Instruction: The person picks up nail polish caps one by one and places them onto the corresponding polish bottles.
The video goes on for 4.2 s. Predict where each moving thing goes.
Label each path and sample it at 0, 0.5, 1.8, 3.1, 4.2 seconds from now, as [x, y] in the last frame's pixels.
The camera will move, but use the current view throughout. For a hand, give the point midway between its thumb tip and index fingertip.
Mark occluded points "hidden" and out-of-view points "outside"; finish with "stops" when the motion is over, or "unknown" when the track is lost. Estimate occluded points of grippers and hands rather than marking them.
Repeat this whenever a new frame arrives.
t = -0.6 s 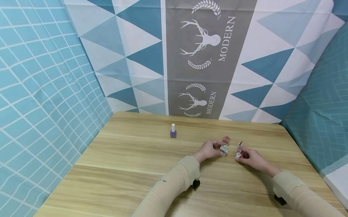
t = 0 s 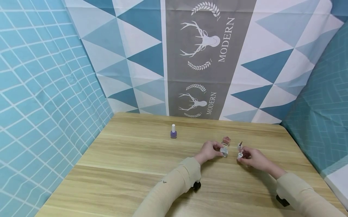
pale grey-green nail polish bottle: [224, 152] [221, 152] [209, 153] [200, 152] [203, 157]
white nail polish cap with pale brush: [240, 156] [242, 151] [242, 132] [229, 133] [220, 145]
left hand: [222, 153] [218, 153] [207, 153] [197, 153] [199, 157]
right hand: [237, 159] [240, 155] [239, 136] [227, 137] [220, 146]

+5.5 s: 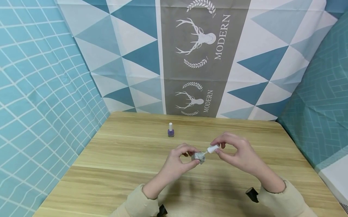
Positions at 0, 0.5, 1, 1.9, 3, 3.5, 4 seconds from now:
pale grey-green nail polish bottle: [199, 158] [200, 158] [201, 158] [203, 156] [203, 153] [205, 155] [206, 156]
white nail polish cap with pale brush: [213, 148] [210, 151] [208, 152] [207, 148] [205, 145] [207, 147] [208, 147]
left hand: [197, 158] [199, 159] [200, 158] [201, 154] [200, 152] [202, 154] [203, 154]
right hand: [211, 150] [208, 152] [206, 152] [205, 148] [202, 144] [203, 146] [203, 147]

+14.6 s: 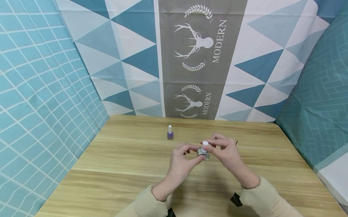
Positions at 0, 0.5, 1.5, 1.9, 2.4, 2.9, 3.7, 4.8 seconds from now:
pale grey-green nail polish bottle: [203, 154] [203, 153] [195, 144] [184, 140] [170, 137] [160, 135] [153, 134] [157, 138]
white nail polish cap with pale brush: [205, 145] [204, 145] [196, 139] [185, 135] [171, 133] [160, 130] [152, 130] [156, 133]
left hand: [201, 154] [201, 153] [192, 146] [182, 141] [167, 138] [156, 136] [149, 135] [152, 138]
right hand: [200, 146] [200, 146] [214, 134] [231, 127] [242, 126] [247, 128] [242, 140] [233, 145]

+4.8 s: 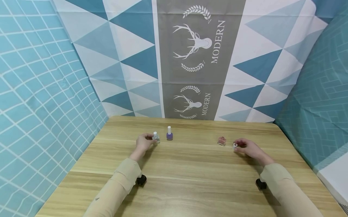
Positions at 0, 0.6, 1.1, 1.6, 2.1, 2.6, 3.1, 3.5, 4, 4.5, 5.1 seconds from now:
left hand: [152, 139] [152, 139] [149, 137] [163, 134] [183, 134] [197, 134] [206, 134] [211, 134] [215, 137] [217, 141] [218, 143]

